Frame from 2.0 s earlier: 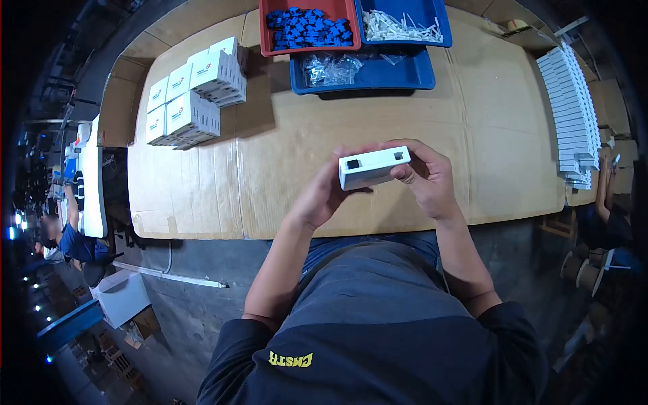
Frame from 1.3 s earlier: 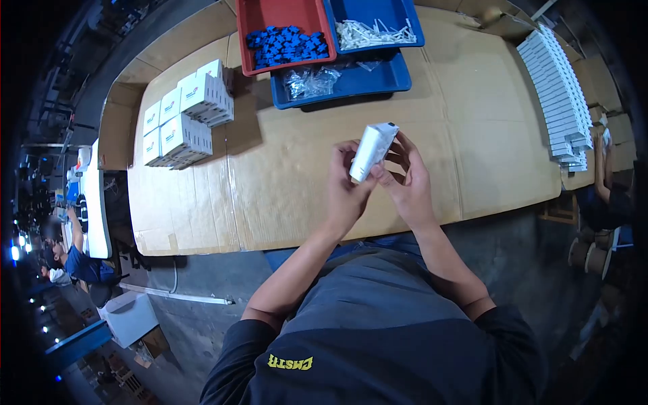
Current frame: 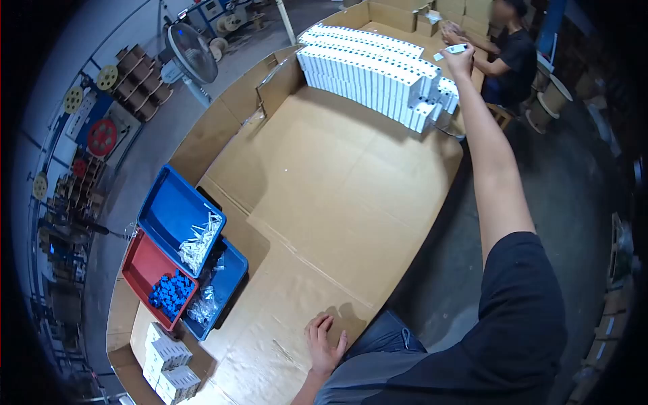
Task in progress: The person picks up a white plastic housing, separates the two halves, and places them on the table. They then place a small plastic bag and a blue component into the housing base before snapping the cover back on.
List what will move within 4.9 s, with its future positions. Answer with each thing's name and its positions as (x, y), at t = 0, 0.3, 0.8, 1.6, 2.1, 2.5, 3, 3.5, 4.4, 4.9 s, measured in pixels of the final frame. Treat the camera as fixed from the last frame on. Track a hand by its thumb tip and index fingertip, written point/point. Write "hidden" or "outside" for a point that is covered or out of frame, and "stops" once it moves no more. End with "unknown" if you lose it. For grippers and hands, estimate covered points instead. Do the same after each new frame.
white plastic housing with two ports: (453, 51) (440, 52) (432, 54) hidden hidden hidden hidden hidden hidden hidden
white plastic housing base: (156, 330) (156, 330) (156, 330) (156, 330) (156, 330) (156, 330) (145, 338) (127, 376) (262, 404) (280, 402)
white plastic housing cover with logo: (152, 328) (152, 328) (152, 328) (152, 328) (152, 328) (152, 328) (142, 337) (129, 376) (266, 403) (283, 401)
left hand: (345, 332)/(332, 318) (345, 330)/(332, 316) (344, 329)/(332, 316) (318, 342)/(310, 333) (227, 400)/(221, 399) (231, 402)/(218, 402) (228, 402)/(217, 402) (227, 403)/(218, 403) (251, 404)/(266, 387) (273, 401)/(292, 391)
right hand: (438, 49)/(467, 43) (425, 49)/(445, 44) (426, 44)/(430, 56) (364, 246)/(360, 240) (189, 346)/(187, 338) (140, 349)/(139, 338) (148, 341)/(144, 327) (134, 379)/(124, 370) outside/(250, 403) outside/(269, 397)

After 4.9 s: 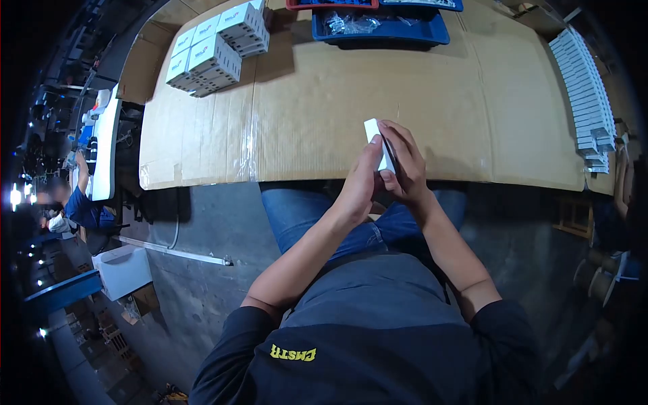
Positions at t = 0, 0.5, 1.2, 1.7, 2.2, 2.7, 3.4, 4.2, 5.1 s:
white plastic housing base: (378, 146) (357, 159) (355, 162) (358, 158) (358, 167) (352, 169) (357, 194) (362, 192) (361, 169)
white plastic housing cover with logo: (387, 147) (364, 158) (364, 161) (364, 157) (365, 167) (363, 169) (366, 195) (372, 192) (375, 169)
left hand: (372, 137)/(392, 153) (352, 154)/(372, 160) (351, 157)/(369, 164) (364, 162)/(344, 129) (367, 185)/(351, 141) (363, 192)/(346, 144) (369, 237)/(348, 152) (367, 220)/(356, 158) (348, 158)/(384, 159)
right hand: (378, 174)/(383, 125) (366, 181)/(359, 143) (372, 185)/(359, 145) (366, 186)/(367, 154) (370, 197)/(367, 164) (369, 199)/(365, 168) (360, 206)/(365, 170) (375, 203)/(369, 170) (361, 202)/(367, 145)

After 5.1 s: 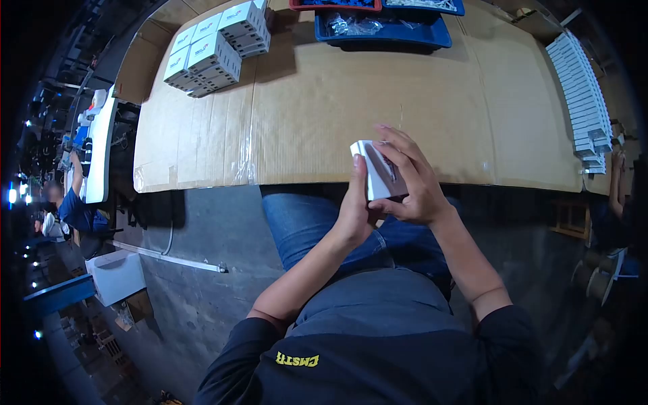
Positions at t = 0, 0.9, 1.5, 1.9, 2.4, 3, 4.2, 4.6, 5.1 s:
white plastic housing base: (369, 171) (373, 168) (345, 159) (348, 158) (341, 159) (344, 165) (357, 160) (343, 164) (344, 164)
white plastic housing cover with logo: (383, 170) (386, 168) (357, 157) (359, 156) (351, 158) (354, 163) (367, 155) (352, 162) (353, 163)
left hand: (356, 159)/(390, 161) (366, 159)/(392, 163) (346, 152)/(341, 130) (348, 155)/(367, 154) (342, 155)/(361, 162) (344, 159)/(365, 172) (380, 192)/(342, 127) (336, 157)/(335, 132) (342, 175)/(338, 131)
right hand: (370, 205)/(378, 145) (384, 202)/(381, 141) (370, 183)/(367, 137) (368, 181)/(367, 152) (364, 181)/(360, 153) (368, 182)/(363, 156) (374, 170)/(364, 154) (357, 193)/(359, 156) (362, 192)/(361, 156)

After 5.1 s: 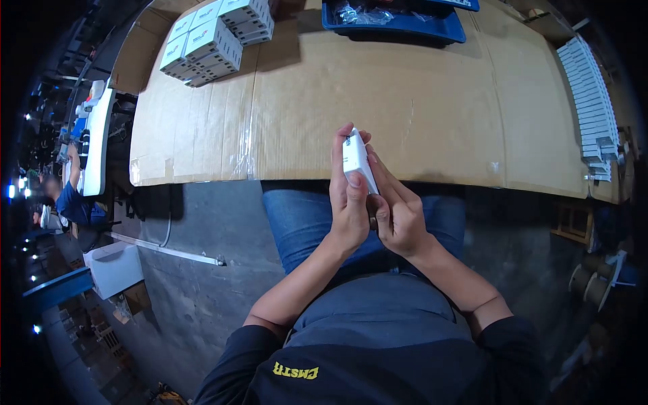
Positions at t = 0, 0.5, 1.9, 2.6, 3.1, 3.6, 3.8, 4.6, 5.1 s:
white plastic housing base: (354, 163) (345, 170) (364, 184) (357, 162) (373, 179) (372, 176) (387, 158) (358, 161) (354, 167)
white plastic housing cover with logo: (364, 162) (362, 171) (374, 182) (369, 162) (388, 180) (387, 175) (399, 155) (369, 158) (366, 164)
left hand: (354, 177)/(348, 126) (338, 200)/(332, 120) (368, 212)/(360, 148) (380, 196)/(342, 129) (361, 164)/(396, 161) (362, 161)/(393, 162) (401, 181)/(378, 142) (357, 152)/(378, 159) (352, 160)/(372, 165)
right hand: (372, 194)/(373, 155) (390, 156)/(363, 156) (384, 187)/(362, 169) (379, 187)/(370, 153) (371, 222)/(382, 147) (382, 219)/(382, 144) (429, 184)/(393, 134) (381, 182)/(376, 152) (379, 185)/(374, 159)

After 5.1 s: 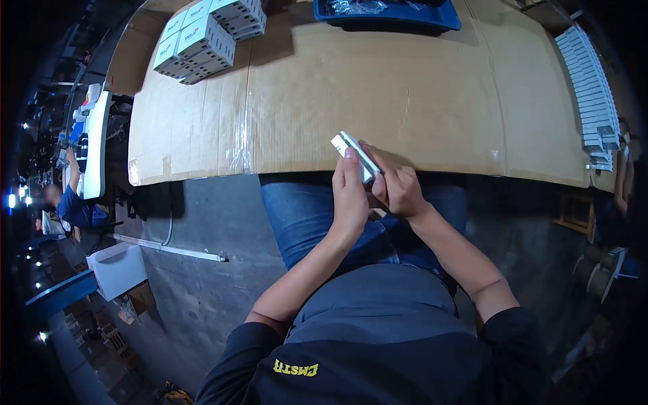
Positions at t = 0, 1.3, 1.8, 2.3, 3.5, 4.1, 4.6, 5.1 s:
white plastic housing base: (349, 157) (338, 155) (328, 162) (356, 173) (360, 180) (364, 212) (388, 181) (352, 151)
white plastic housing cover with logo: (361, 154) (350, 155) (341, 161) (364, 172) (371, 176) (377, 209) (399, 176) (365, 149)
left hand: (347, 150)/(368, 155) (338, 169)/(331, 119) (340, 190)/(315, 125) (386, 205)/(349, 135) (329, 162)/(370, 141) (338, 186)/(380, 174) (392, 205)/(376, 156) (347, 149)/(369, 146)
right hand: (376, 175)/(369, 148) (362, 193)/(364, 153) (353, 195)/(352, 159) (363, 167)/(355, 149) (363, 223)/(376, 157) (369, 261)/(370, 186) (431, 216)/(390, 149) (377, 181)/(374, 144)

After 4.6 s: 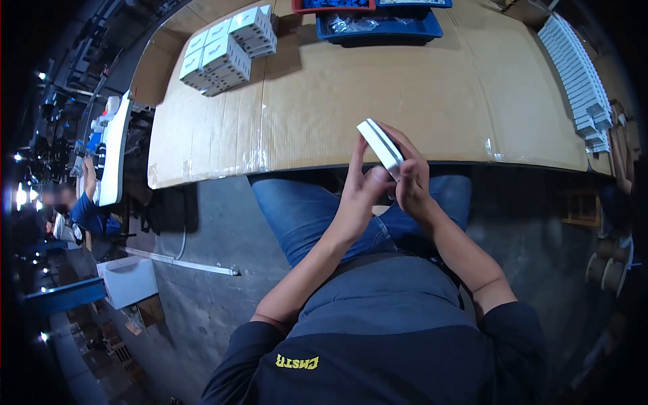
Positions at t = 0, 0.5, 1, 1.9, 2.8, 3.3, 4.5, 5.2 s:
white plastic housing base: (378, 149) (351, 136) (348, 132) (351, 130) (329, 138) (343, 135) (337, 140) (350, 104)
white plastic housing cover with logo: (387, 144) (361, 134) (356, 128) (359, 126) (340, 137) (350, 132) (373, 136) (401, 104)
left hand: (381, 165)/(369, 137) (346, 135)/(366, 136) (348, 131)/(367, 138) (355, 142)/(333, 108) (317, 140)/(326, 114) (354, 150)/(322, 106) (316, 133)/(328, 113) (357, 128)/(324, 87)
right hand: (413, 165)/(378, 125) (371, 157)/(367, 127) (370, 144)/(363, 121) (364, 136)/(360, 122) (350, 158)/(349, 132) (366, 134)/(351, 132) (381, 122)/(367, 130) (400, 111)/(405, 92)

